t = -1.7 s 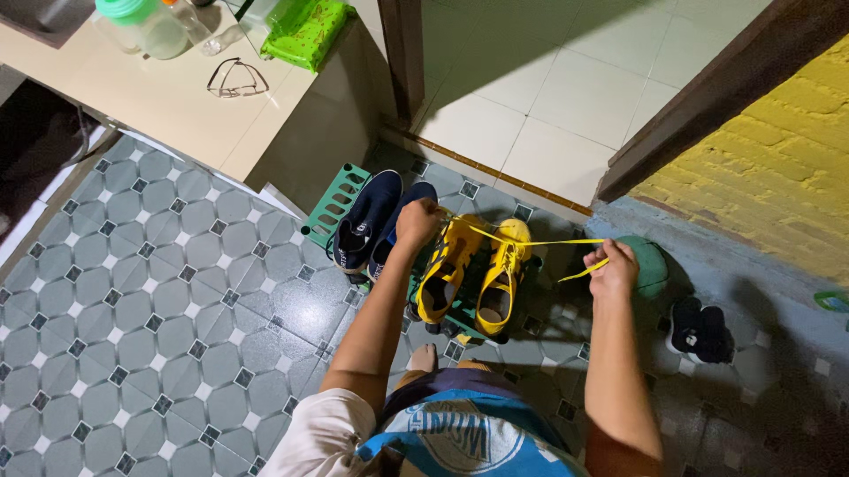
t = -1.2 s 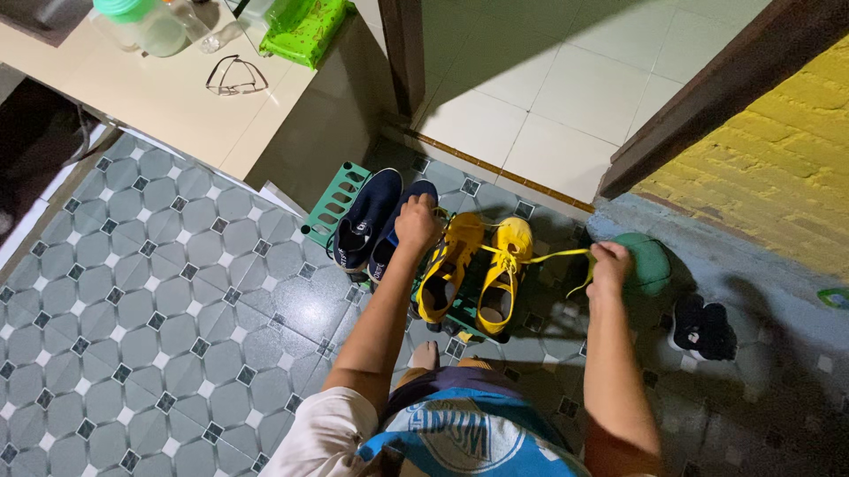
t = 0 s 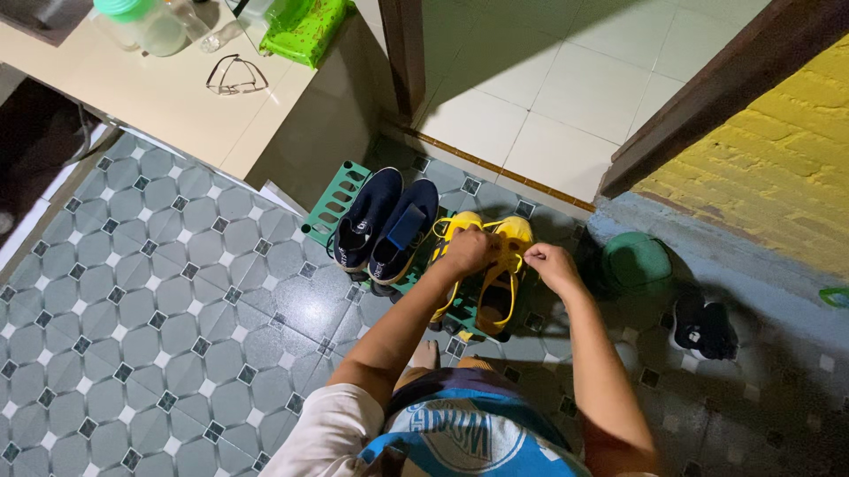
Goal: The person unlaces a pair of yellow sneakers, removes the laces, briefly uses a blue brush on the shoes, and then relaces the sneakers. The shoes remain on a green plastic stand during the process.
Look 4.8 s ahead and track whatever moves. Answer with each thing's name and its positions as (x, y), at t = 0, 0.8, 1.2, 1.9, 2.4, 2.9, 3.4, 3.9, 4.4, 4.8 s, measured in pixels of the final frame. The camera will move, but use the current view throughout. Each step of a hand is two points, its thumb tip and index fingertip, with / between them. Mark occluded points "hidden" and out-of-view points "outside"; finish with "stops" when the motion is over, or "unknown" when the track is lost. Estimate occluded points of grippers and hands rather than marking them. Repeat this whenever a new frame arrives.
left hand: (497, 254)/(495, 245) (476, 243)/(466, 240) (472, 242)/(462, 242) (480, 229)/(483, 223) (517, 233)/(508, 230) (522, 255)/(516, 247) (519, 241)/(514, 247) (518, 249)/(517, 238) stops
right hand: (527, 259)/(528, 257) (535, 260)/(538, 261) (537, 263)/(541, 263) (533, 253)/(541, 259) (530, 240)/(526, 243) (528, 241)/(524, 236) (527, 239)/(528, 237) (524, 249)/(523, 239) (531, 242)/(527, 235) (531, 239)/(537, 234)

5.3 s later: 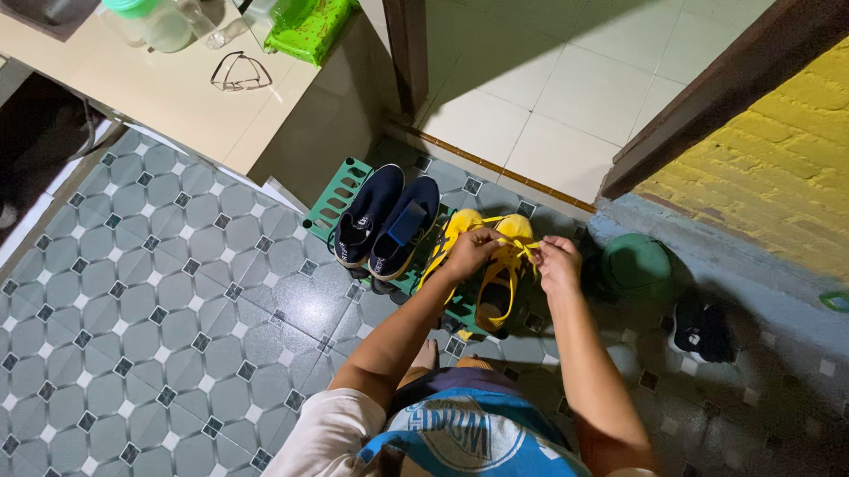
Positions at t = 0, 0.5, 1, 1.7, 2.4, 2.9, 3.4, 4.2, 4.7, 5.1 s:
left hand: (502, 243)/(504, 242) (489, 238)/(490, 242) (489, 248)/(489, 250) (496, 266)/(494, 261) (507, 298)/(523, 287) (503, 264)/(498, 250) (484, 256)/(483, 246) (514, 247)/(511, 245) (519, 256)/(515, 253) (512, 253)/(509, 246)
right hand: (542, 242)/(547, 238) (545, 249)/(551, 245) (550, 247)/(556, 243) (555, 235)/(565, 231) (550, 232)/(549, 226) (520, 264)/(520, 255) (525, 258)/(527, 260) (522, 246)/(521, 244) (510, 231)/(510, 225) (514, 227)/(514, 222)

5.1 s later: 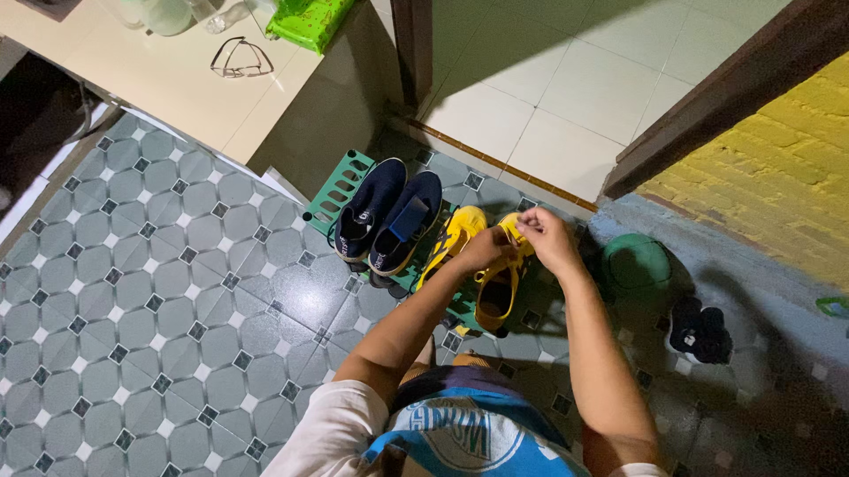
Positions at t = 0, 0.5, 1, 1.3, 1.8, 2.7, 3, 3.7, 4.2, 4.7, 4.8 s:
yellow shoelace: (513, 238) (516, 245) (513, 244) (512, 243) (512, 245) (519, 246) (520, 244) (518, 246) (510, 256) (511, 267) (511, 267)
left hand: (515, 252)/(512, 245) (515, 255)/(508, 250) (512, 249)/(503, 243) (517, 254)/(513, 247) (513, 248)/(501, 243) (518, 256)/(512, 247) (513, 257)/(509, 246) (508, 273)/(509, 267) (508, 322)/(512, 313) (508, 302)/(494, 259) (508, 303)/(493, 259)
right hand: (518, 227)/(518, 222) (523, 246)/(524, 244) (520, 252)/(520, 248) (519, 246)/(518, 243) (518, 251)/(518, 249) (528, 248)/(524, 252) (531, 245)/(528, 248) (532, 240)/(532, 242) (534, 255)/(532, 255) (516, 288)/(535, 270) (515, 293)/(532, 272)

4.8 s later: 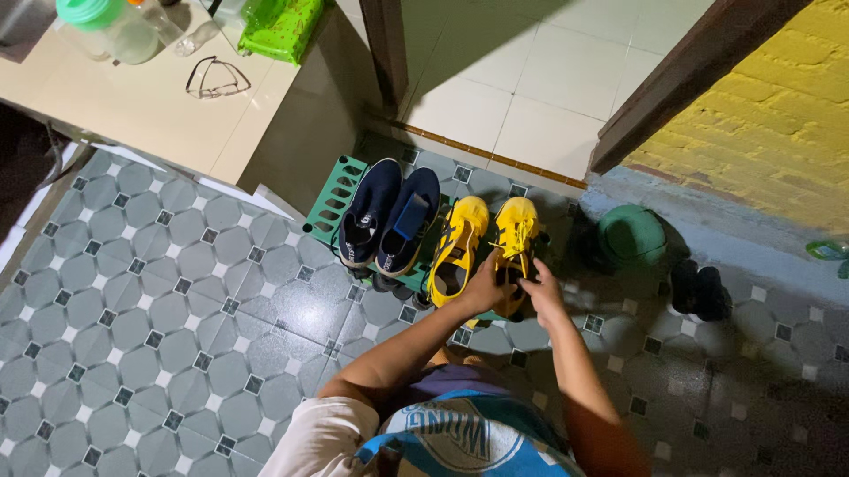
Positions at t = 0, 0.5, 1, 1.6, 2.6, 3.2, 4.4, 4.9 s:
yellow sneaker with black stripes: (515, 256) (519, 262) (517, 267) (508, 279) stops
yellow sneaker with black stripes: (458, 250) (458, 250) (457, 251) (458, 245) (458, 245) (458, 245) (459, 271) (442, 262)
navy slip-on shoe: (407, 223) (407, 223) (407, 223) (414, 214) (415, 226) (406, 222) (400, 223) (381, 216)
blue shoe brush: (411, 216) (411, 216) (411, 216) (411, 216) (412, 214) (391, 207) (455, 208) (464, 207)
left hand: (514, 289)/(495, 248) (517, 292)/(502, 256) (490, 270)/(480, 243) (402, 241)/(391, 217) (361, 227)/(351, 197) (343, 220)/(342, 194) (447, 257)/(445, 254) (417, 250)/(412, 232)
right hand: (519, 279)/(534, 258) (523, 286)/(535, 262) (503, 260)/(513, 238) (426, 236)/(435, 220) (420, 230)/(438, 210) (401, 225)/(413, 204) (467, 218)/(474, 204) (473, 218)/(483, 201)

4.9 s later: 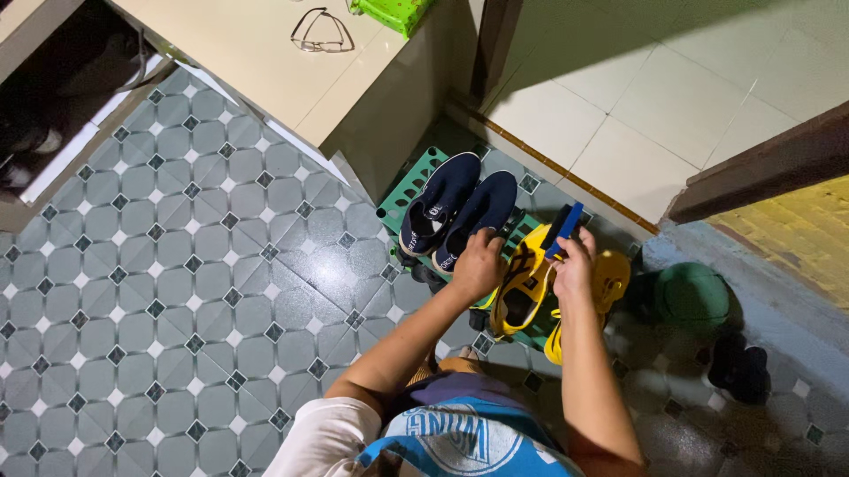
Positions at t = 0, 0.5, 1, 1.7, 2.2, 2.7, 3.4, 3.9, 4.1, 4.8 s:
yellow sneaker with black stripes: (525, 281) (525, 275) (528, 251) (524, 254) (532, 248) (532, 261) (551, 245) (547, 248) (548, 248) (548, 233)
blue shoe brush: (564, 231) (571, 238) (580, 247) (572, 228) (578, 231) (577, 232) (546, 249) (611, 220) (561, 230) (591, 223)
left hand: (501, 261)/(501, 242) (499, 292)/(495, 282) (500, 260)/(498, 260) (501, 264)/(514, 259) (499, 264)/(512, 241) (506, 265)/(515, 239) (526, 276)/(516, 209) (529, 276)/(519, 213) (526, 275)/(521, 212) (531, 263)/(503, 210)
right hand: (563, 241)/(575, 225) (570, 248)/(580, 231) (582, 260)/(587, 229) (575, 246)/(577, 220) (579, 249)/(582, 223) (579, 248)/(581, 224) (553, 266)/(545, 242) (602, 240)/(609, 215) (566, 248)/(567, 223) (587, 238)/(603, 214)

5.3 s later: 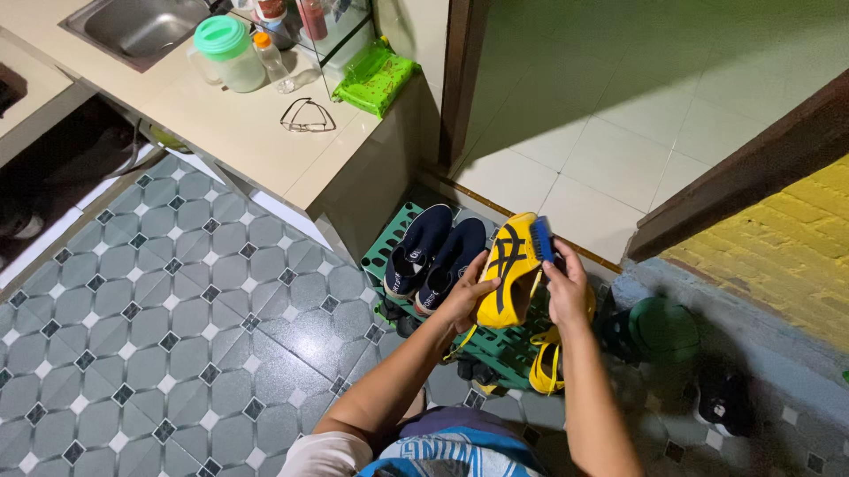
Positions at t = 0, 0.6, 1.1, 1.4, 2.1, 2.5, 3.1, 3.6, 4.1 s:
yellow sneaker with black stripes: (511, 270) (502, 269) (506, 267) (502, 252) (499, 249) (504, 253) (511, 271) (517, 280) (520, 286)
blue shoe brush: (543, 242) (526, 260) (541, 249) (512, 276) (519, 269) (532, 262) (591, 252) (578, 252) (569, 251)
left hand: (497, 280)/(490, 253) (484, 255)/(494, 243) (488, 254)/(496, 246) (483, 242)/(492, 239) (471, 237)/(496, 243) (472, 252)/(496, 246) (475, 269)/(504, 267) (482, 272)/(503, 267) (493, 279)/(510, 269)
right hand: (543, 265)/(551, 243) (539, 286)/(533, 260) (547, 270)/(540, 246) (532, 299)/(516, 277) (531, 293)/(524, 269) (540, 289)/(543, 261) (585, 273)/(596, 247) (581, 273)/(583, 247) (573, 273)/(575, 247)

